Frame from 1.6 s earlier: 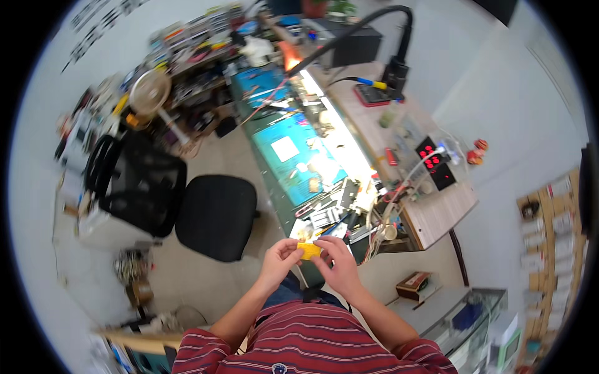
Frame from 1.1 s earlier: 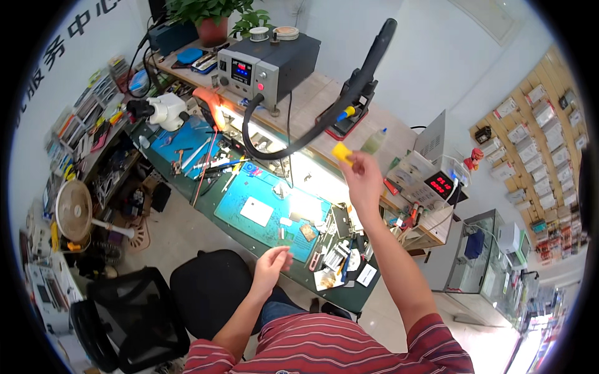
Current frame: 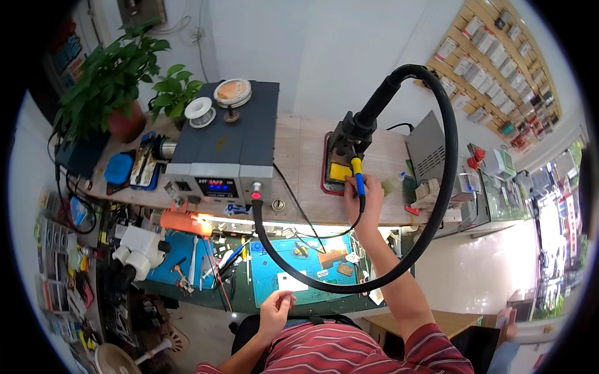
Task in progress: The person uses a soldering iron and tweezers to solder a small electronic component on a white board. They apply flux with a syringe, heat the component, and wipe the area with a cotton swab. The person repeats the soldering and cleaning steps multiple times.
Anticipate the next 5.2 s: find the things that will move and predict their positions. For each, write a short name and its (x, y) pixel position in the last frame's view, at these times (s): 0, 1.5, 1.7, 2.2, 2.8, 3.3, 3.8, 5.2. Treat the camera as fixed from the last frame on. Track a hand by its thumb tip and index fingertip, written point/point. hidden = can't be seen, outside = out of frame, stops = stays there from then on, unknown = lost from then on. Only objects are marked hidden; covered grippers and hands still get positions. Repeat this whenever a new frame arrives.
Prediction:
squeeze bottle of yellowish liquid with blue cap: (390, 184) (371, 184) (372, 184) (372, 187) (386, 187) stops
blue and yellow soldering iron: (358, 172) (358, 172) (358, 172) (358, 172) (358, 172) (358, 172) hidden (382, 146)
left hand: (288, 297)/(292, 293) (294, 289)/(298, 283) (293, 290)/(298, 284) (294, 292)/(299, 287) (294, 300)/(298, 297) (267, 342)/(259, 336) (271, 332)/(246, 320) (258, 327)/(262, 326)
right hand: (351, 186)/(351, 178) (375, 195)/(377, 173) (376, 195)/(379, 175) (374, 198)/(379, 179) (378, 194)/(391, 182) (368, 345)/(372, 340) (313, 327)/(333, 315) (388, 137)/(379, 142)

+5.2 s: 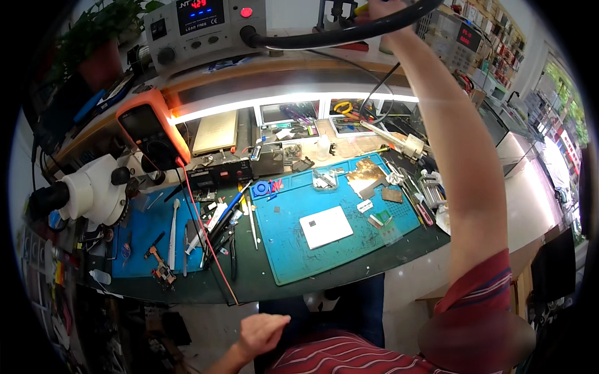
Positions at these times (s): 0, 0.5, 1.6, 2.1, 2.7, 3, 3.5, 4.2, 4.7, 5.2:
blue and yellow soldering iron: (367, 9) (425, 65) (389, 32) (396, 30) (470, 151) (472, 149) (478, 175) (479, 147) (412, 216) (378, 230)
metal tweezers: hidden hidden hidden hidden hidden hidden hidden hidden (259, 257) (278, 247)
left hand: (282, 323)/(288, 318) (278, 255)/(287, 239) (275, 232)/(275, 206) (269, 224)/(264, 198) (320, 228)/(329, 219) (393, 212)/(403, 205) (394, 189)/(393, 188) (399, 224)/(406, 215) (254, 262)/(254, 249) (272, 239)/(279, 226)
right hand: outside/(362, 7) (410, 62)/(404, 51) (384, 31)/(376, 32) (392, 25)/(387, 32) (474, 151)/(458, 132) (477, 148)/(462, 132) (483, 174)/(469, 159) (490, 150)/(475, 130) (414, 221)/(397, 202) (360, 236)/(356, 216)

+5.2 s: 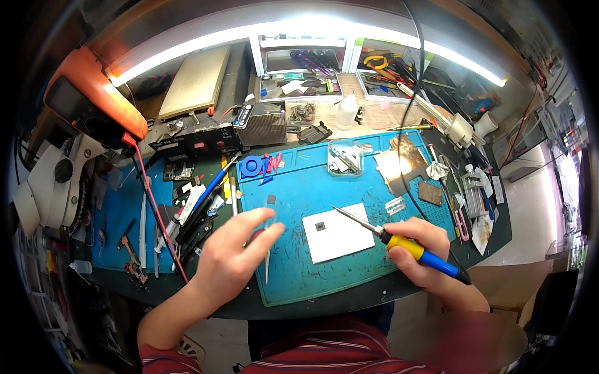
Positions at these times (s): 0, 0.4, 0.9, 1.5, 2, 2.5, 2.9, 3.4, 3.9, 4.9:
blue and yellow soldering iron: (412, 250) (408, 252) (406, 249) (407, 251) (402, 254) (401, 256) (399, 258) (395, 259) (396, 261) (398, 265)
metal tweezers: (268, 257) (273, 207) stops
left hand: (261, 242)/(272, 226) (279, 257)/(292, 236) (286, 254)/(289, 228) (313, 282)/(314, 238) unknown
right hand: (386, 254)/(387, 227) (384, 256)/(382, 233) (383, 254)/(382, 230) (384, 256)/(380, 235) (382, 258)/(377, 238) (380, 258)/(375, 238) (378, 261)/(373, 240) (375, 262)/(370, 241) (376, 263)/(369, 243) (379, 265)/(372, 246)

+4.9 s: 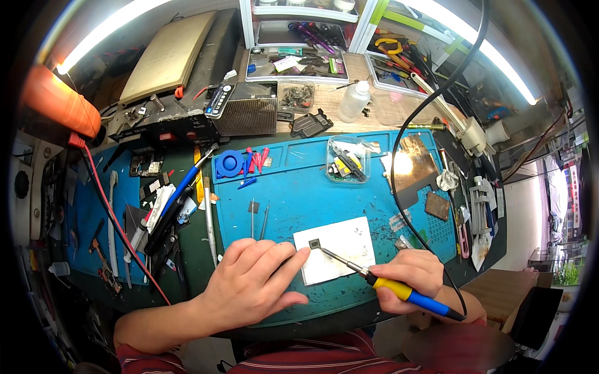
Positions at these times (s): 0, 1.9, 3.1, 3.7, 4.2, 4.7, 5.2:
blue and yellow soldering iron: (398, 290) (399, 287) hidden hidden (555, 86) (479, 176) (474, 170)

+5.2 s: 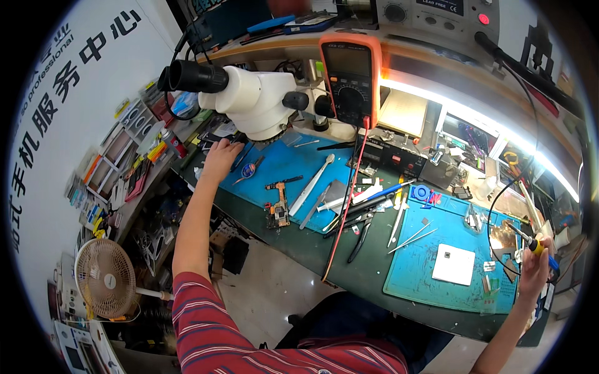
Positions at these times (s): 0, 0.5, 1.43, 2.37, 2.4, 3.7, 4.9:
blue and yellow soldering iron: (538, 249) (532, 248) (501, 277) hidden hidden hidden hidden
black wire cutters: (360, 238) (360, 238) hidden hidden hidden hidden (428, 305)
small spool of desoldering wick: hidden hidden (393, 284) hidden hidden hidden (372, 289)
left hand: (232, 155)/(241, 145) (234, 155)/(239, 147) (406, 290)/(406, 289) (441, 248)/(445, 248) (445, 250)/(449, 249) (342, 271)/(348, 264) (396, 288)/(406, 283)
right hand: (546, 250)/(542, 241) (539, 248)/(536, 242) (484, 287)/(497, 256) (545, 67)/(550, 71) (546, 71)/(553, 73) (355, 234)/(368, 216) (407, 309)/(434, 273)

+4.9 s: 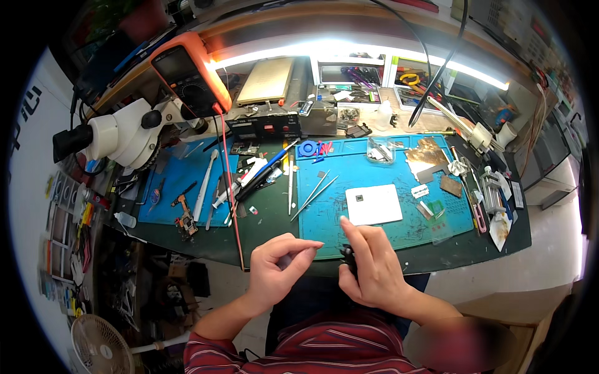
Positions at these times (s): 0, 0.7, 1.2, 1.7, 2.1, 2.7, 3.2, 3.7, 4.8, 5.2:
black wire cutters: (348, 257) (346, 256) (345, 256) (381, 285) (452, 316) (432, 314) (432, 310) (433, 311) (428, 305) (426, 306)
small spool of desoldering wick: (285, 261) (297, 261) (298, 260) (340, 282) (404, 300) (405, 305) (405, 307) (403, 300) (400, 292) (399, 293)
left hand: (311, 250)/(318, 243) (324, 251)/(331, 243) (322, 251)/(331, 245) (364, 278)/(371, 272) (421, 305)/(423, 305) (417, 306)/(420, 303) (415, 305)/(420, 302) (416, 299)/(420, 294) (420, 292)/(426, 289) (420, 293)/(424, 291)
right hand: (339, 267)/(341, 222) (340, 263)/(338, 231) (339, 262)/(336, 233) (368, 285)/(375, 266) (442, 312)/(445, 302) (424, 308)/(434, 300) (424, 306)/(435, 295) (424, 304)/(435, 292) (420, 303)/(433, 285) (418, 304)/(429, 290)

